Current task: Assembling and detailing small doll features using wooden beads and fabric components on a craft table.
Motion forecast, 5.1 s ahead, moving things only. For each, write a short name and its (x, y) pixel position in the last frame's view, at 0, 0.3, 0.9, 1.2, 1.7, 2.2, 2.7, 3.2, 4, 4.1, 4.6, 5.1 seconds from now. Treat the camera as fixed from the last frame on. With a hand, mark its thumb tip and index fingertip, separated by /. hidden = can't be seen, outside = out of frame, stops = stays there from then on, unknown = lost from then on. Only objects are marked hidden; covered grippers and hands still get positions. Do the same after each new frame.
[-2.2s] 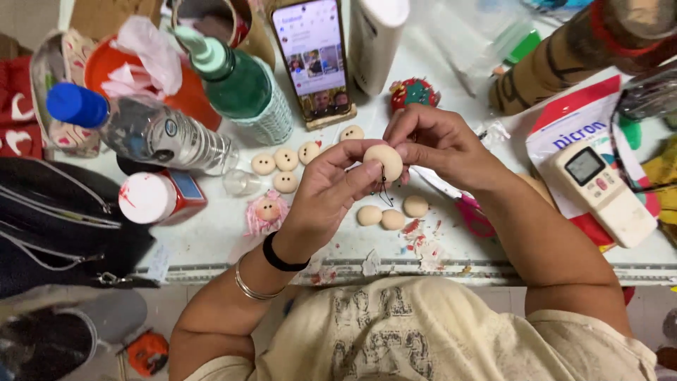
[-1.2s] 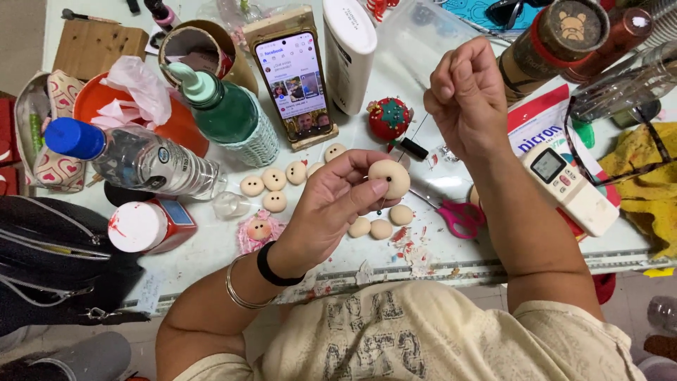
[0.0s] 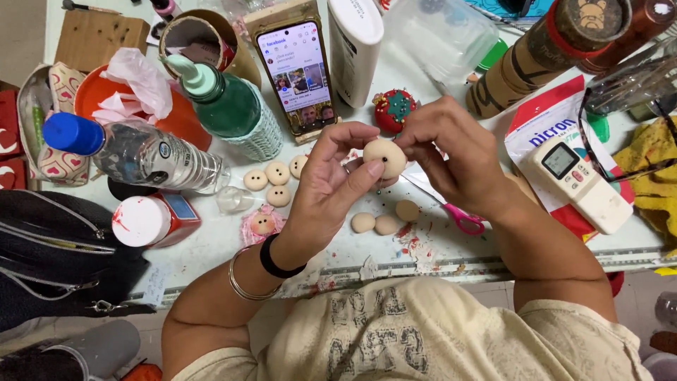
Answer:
left hand: (376, 166)/(376, 138) (377, 165)/(384, 138) (377, 161)/(383, 136) (374, 160)/(371, 147) (387, 169)/(387, 149) (385, 167)/(383, 150) (383, 168)/(382, 154) (374, 162)/(377, 158) (378, 162)/(379, 158) (375, 163)/(378, 158) (375, 154)/(376, 154) (378, 145)/(380, 146)
right hand: (408, 139)/(402, 142) (404, 141)/(399, 143) (409, 135)/(400, 138) (410, 135)/(403, 137) (406, 143)/(406, 139) (408, 136)/(400, 140) (403, 146)/(403, 143) (402, 145)/(396, 142) (396, 150)/(386, 152) (394, 153)/(383, 151) (398, 144)/(390, 147) (401, 138)/(389, 144)

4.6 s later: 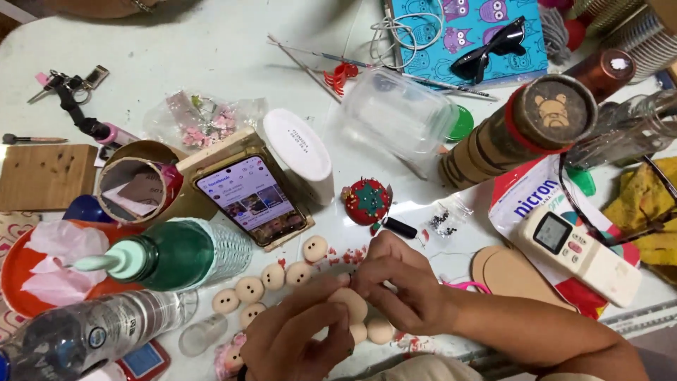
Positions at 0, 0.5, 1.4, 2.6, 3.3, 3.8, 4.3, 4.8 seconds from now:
beige fabric doll head: (349, 306) (347, 303) (340, 281) (313, 279) (277, 285) (303, 287) (298, 267) (299, 269)
needle with black thread: hidden hidden hidden (344, 289) (359, 292) (347, 282) (336, 272) (326, 263)
left hand: (340, 305)/(341, 311) (341, 301)/(342, 306) (344, 286)/(341, 284) (320, 281)/(318, 283) (267, 279)/(271, 281) (315, 312)/(312, 312) (301, 280)/(297, 274) (300, 285)/(301, 252)
right hand: (366, 282)/(358, 288) (367, 282)/(355, 286) (366, 272)/(356, 266) (423, 302)/(422, 310) (484, 355)/(487, 354) (381, 280)/(371, 238) (396, 292)/(393, 285) (441, 242)/(435, 244)

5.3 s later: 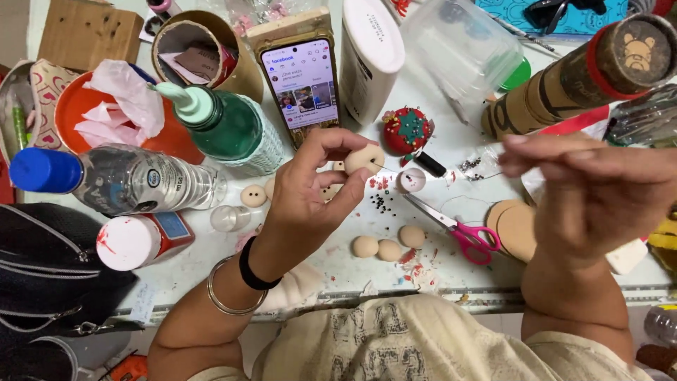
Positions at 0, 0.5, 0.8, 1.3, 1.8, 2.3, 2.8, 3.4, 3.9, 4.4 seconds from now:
beige fabric doll head: (365, 161) (378, 173) (380, 174) (379, 174) (388, 171) (399, 186) (402, 193) (314, 251) (318, 265) (318, 265)
smartphone: (303, 91) (303, 91) (303, 91) (303, 91) (303, 91) (303, 91) (303, 91) (303, 91) (304, 109) (352, 151)
needle with black thread: (396, 171) (401, 181) (401, 177) (395, 178) (399, 185) (396, 184) (359, 229) (328, 267) (332, 282) (332, 282)
left hand: (367, 173)/(367, 148) (381, 184)/(376, 159) (383, 186)/(375, 161) (386, 188)/(376, 167) (379, 181)/(383, 178) (393, 210)/(401, 208) (399, 216)/(403, 212) (314, 257)/(317, 241) (296, 244)/(281, 207) (309, 185)/(341, 139)
right hand: (557, 152)/(578, 159) (434, 180)/(443, 172) (417, 179)/(410, 174) (418, 174)/(403, 168) (409, 195)/(405, 177) (408, 193)/(406, 189) (412, 200)/(416, 189) (308, 161)/(335, 100) (294, 151)/(342, 83) (361, 216)/(408, 104)

